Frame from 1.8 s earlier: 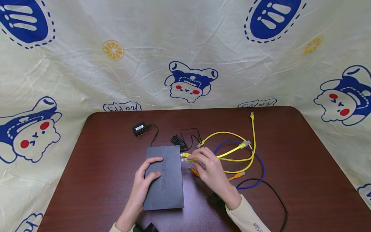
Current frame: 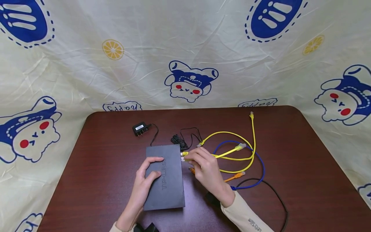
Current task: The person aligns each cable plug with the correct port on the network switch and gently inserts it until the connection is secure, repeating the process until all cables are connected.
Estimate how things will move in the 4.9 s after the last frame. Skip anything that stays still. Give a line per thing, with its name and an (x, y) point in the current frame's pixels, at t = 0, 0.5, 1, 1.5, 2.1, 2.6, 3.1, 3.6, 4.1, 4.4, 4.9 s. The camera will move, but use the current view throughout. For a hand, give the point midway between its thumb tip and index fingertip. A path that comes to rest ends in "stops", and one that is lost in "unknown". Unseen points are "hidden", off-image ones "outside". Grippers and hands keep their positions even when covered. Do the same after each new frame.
short yellow Ethernet cable: (220, 155) (217, 155) (219, 153) (211, 156) stops
right hand: (194, 159) (193, 157) (198, 156) (204, 158) (207, 166) (204, 171) (205, 173) (205, 174) (206, 174) (205, 176) (201, 184)

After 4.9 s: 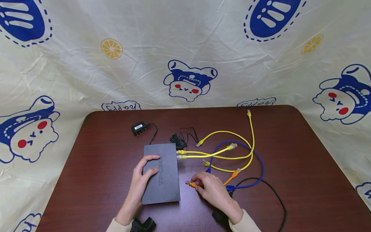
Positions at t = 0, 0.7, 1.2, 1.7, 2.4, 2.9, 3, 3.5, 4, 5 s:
orange Ethernet cable: (226, 183) (228, 178) (231, 176) (232, 171) (229, 162) (226, 159) (225, 159) (222, 158) (221, 157) (219, 157)
right hand: (201, 183) (205, 178) (206, 174) (206, 171) (204, 165) (200, 163) (198, 162) (195, 162) stops

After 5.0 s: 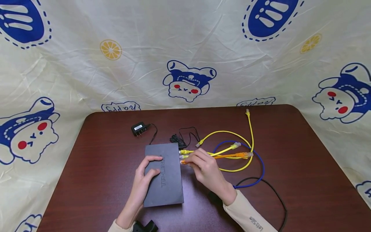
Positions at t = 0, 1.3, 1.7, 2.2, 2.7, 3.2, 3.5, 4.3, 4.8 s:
black Ethernet cable: (281, 200) (281, 200) (281, 200) (281, 200) (281, 200) (281, 201) (282, 202) (279, 196) (277, 194)
right hand: (193, 162) (208, 162) (215, 167) (226, 177) (231, 193) (231, 203) (231, 202) (236, 187) (232, 179)

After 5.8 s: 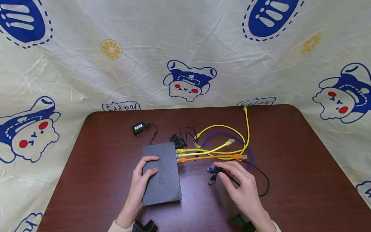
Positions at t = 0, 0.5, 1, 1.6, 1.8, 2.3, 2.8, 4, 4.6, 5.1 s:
gray network switch: (161, 173) (161, 174) (162, 174) (163, 175) (163, 176) (163, 176) (163, 178) (162, 182) (163, 181) (161, 187)
black Ethernet cable: (268, 184) (261, 178) (259, 173) (252, 168) (251, 162) (250, 162) (248, 163) (246, 167) (246, 166) (244, 169)
left hand: (165, 162) (165, 162) (166, 163) (166, 163) (167, 164) (167, 165) (168, 166) (168, 168) (168, 168) (166, 173)
right hand: (223, 168) (213, 172) (203, 173) (199, 170) (197, 170) (195, 169) (194, 171) (194, 177) (194, 175) (191, 182)

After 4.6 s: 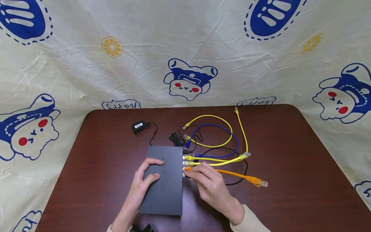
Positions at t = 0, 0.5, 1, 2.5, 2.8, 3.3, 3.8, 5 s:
gray network switch: (163, 180) (161, 186) stops
black Ethernet cable: (247, 165) (245, 168) (244, 169) (241, 177) stops
blue Ethernet cable: (227, 130) (227, 130) (227, 130) (227, 130) (227, 130) (227, 130) (230, 131) (237, 139)
left hand: (168, 167) (167, 172) (166, 172) stops
right hand: (195, 174) (192, 181) (195, 178) (232, 146) (227, 147) (221, 152) (217, 156) (219, 160)

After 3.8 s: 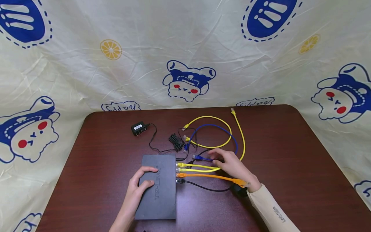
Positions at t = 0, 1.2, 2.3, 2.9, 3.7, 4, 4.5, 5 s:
gray network switch: (158, 187) (158, 187) (159, 183) (162, 178) stops
blue Ethernet cable: (227, 131) (234, 138) (231, 153) (245, 166) (245, 165) (243, 165) (240, 163) (238, 160)
left hand: (163, 174) (162, 173) (164, 170) (166, 166) stops
right hand: (217, 157) (219, 161) (235, 153) (236, 161) (213, 174) (208, 177) (203, 179) (199, 180)

